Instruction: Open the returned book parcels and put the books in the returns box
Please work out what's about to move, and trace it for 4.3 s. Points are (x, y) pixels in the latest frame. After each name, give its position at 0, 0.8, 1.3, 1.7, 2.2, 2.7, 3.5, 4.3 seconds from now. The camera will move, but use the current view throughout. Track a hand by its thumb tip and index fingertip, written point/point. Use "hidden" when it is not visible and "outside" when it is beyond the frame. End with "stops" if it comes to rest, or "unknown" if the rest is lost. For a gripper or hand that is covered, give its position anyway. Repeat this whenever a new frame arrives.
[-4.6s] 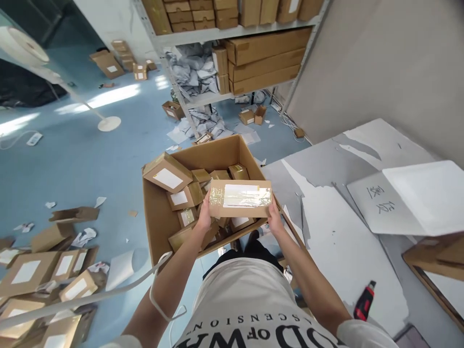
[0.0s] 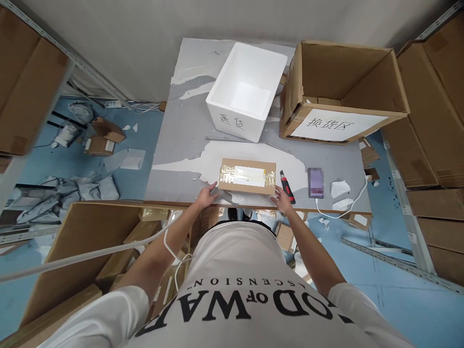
red and black utility knife: (287, 188) (287, 188) (287, 188) (287, 188) (287, 188) (287, 188) (266, 160) (235, 176)
left hand: (221, 192)/(220, 184) (224, 174)/(221, 184) (223, 194)/(222, 185) (223, 177)/(223, 180) (225, 172)/(221, 183) (224, 171)/(222, 179) (239, 194)/(242, 182) (238, 191)/(243, 184)
right hand: (270, 196)/(272, 186) (267, 177)/(270, 184) (268, 196)/(270, 186) (271, 181)/(272, 182) (269, 178)/(273, 185) unknown

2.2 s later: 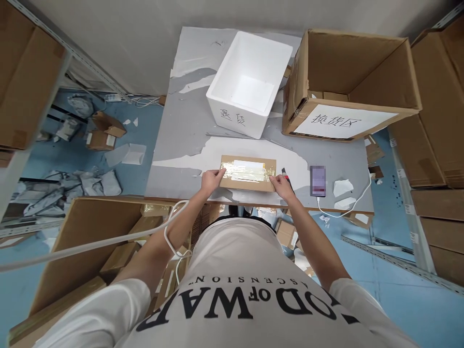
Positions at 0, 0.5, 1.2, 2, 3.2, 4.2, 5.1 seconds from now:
red and black utility knife: (286, 177) (286, 177) (262, 161) (223, 175) (291, 188) (300, 204) (285, 171)
left hand: (225, 170)/(221, 181) (224, 169)/(222, 177) (239, 192)/(242, 180) (238, 190)/(243, 182) (248, 192)/(245, 162) (248, 192)/(245, 162) (223, 182)/(220, 176)

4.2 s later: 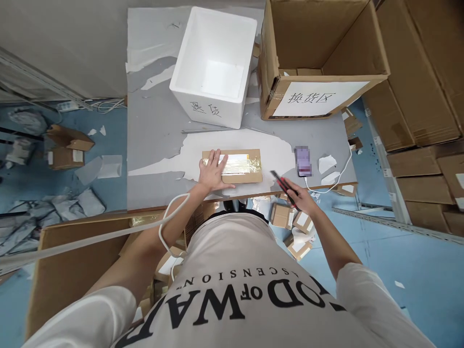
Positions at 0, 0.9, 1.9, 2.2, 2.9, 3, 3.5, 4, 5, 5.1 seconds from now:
red and black utility knife: (285, 190) (267, 157) (262, 195) (254, 195) (246, 146) (246, 146) (263, 169) (261, 166) (277, 169) (271, 167)
left hand: (236, 185)/(227, 156) (208, 180)/(204, 174) (201, 141)/(205, 139) (216, 141)/(217, 141) (200, 180)/(199, 177) (201, 181)/(200, 178) (225, 177)/(217, 152) (229, 179)/(221, 150) (227, 173)/(221, 151) (225, 171)/(222, 153)
right hand: (287, 191)/(285, 178) (265, 156)/(268, 153) (266, 193)/(264, 191) (257, 192)/(255, 190) (253, 143)/(254, 144) (251, 143)/(253, 144) (266, 172)/(267, 162) (265, 174)/(265, 160) (285, 179)/(286, 164) (278, 180)/(279, 165)

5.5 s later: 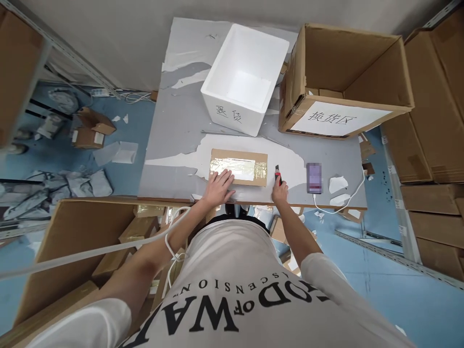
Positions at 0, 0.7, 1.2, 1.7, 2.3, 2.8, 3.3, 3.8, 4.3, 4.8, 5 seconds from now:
small taped cardboard parcel: (239, 167) (238, 169) (236, 163) (239, 162) (241, 164) (240, 169) (240, 165) (240, 162) (240, 163) (236, 174) (234, 178)
red and black utility knife: (278, 178) (278, 191) stops
small peach illustrated book: hidden hidden hidden hidden hidden hidden hidden (229, 170) (231, 171) (253, 144) (250, 147)
white foam wrapping sleeve: hidden (236, 165) (236, 165) (236, 165) (236, 165) (236, 165) (236, 165) (233, 167) (237, 170) (268, 159) (264, 170)
left hand: (234, 192)/(235, 177) (234, 198)/(234, 179) (225, 189)/(225, 169) (215, 181)/(218, 157) (236, 179)/(232, 179) (229, 193)/(216, 157) (228, 192)/(213, 155) (229, 191)/(212, 155) (229, 190)/(213, 155) (234, 171)/(219, 148) (240, 176)/(242, 151)
right hand: (275, 188)/(279, 177) (246, 157)/(245, 153) (249, 153)/(244, 144) (254, 179)/(250, 178) (250, 174)/(247, 177) (258, 191)/(268, 154) (253, 171)/(259, 152) (242, 176)/(239, 162) (246, 172)/(240, 168) (263, 152)/(260, 143) (253, 159)/(255, 148)

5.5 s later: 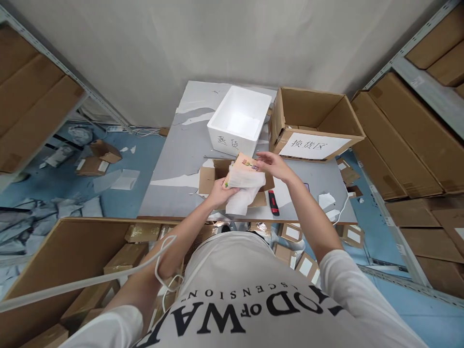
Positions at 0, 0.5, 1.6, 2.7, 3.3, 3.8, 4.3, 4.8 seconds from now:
small peach illustrated book: (241, 171) (251, 156) (245, 180) (246, 177) (245, 175) (245, 172) stops
white foam wrapping sleeve: (244, 187) (218, 183) (188, 173) stops
left hand: (241, 190)/(237, 183) (211, 185)/(209, 182) (231, 194)/(233, 194) (239, 193)/(236, 194) (234, 190)/(237, 196) (246, 196)/(251, 197) (238, 194)/(240, 199) (242, 193)/(245, 197)
right hand: (258, 161)/(256, 155) (267, 145)/(268, 148) (264, 165)/(259, 164) (245, 157)/(243, 157) (259, 157)/(253, 156) (245, 152)/(246, 153) (250, 155)/(247, 155) (252, 154)/(251, 152)

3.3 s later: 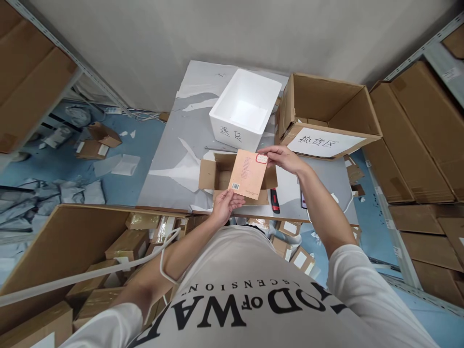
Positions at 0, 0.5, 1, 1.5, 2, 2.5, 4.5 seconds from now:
small peach illustrated book: (248, 174) (249, 173) (245, 173) (245, 170) (242, 143) (252, 123) (245, 124)
left hand: (235, 188)/(237, 194) (247, 196)/(252, 196) (239, 194)/(241, 197) (243, 192)/(246, 196) (235, 181)/(238, 182) (193, 187)/(195, 189) (214, 194)/(216, 193)
right hand: (264, 155)/(257, 153) (250, 150)/(250, 151) (255, 152)/(251, 151) (256, 151)/(256, 148) (257, 131)/(259, 129) (253, 123)/(253, 120) unknown

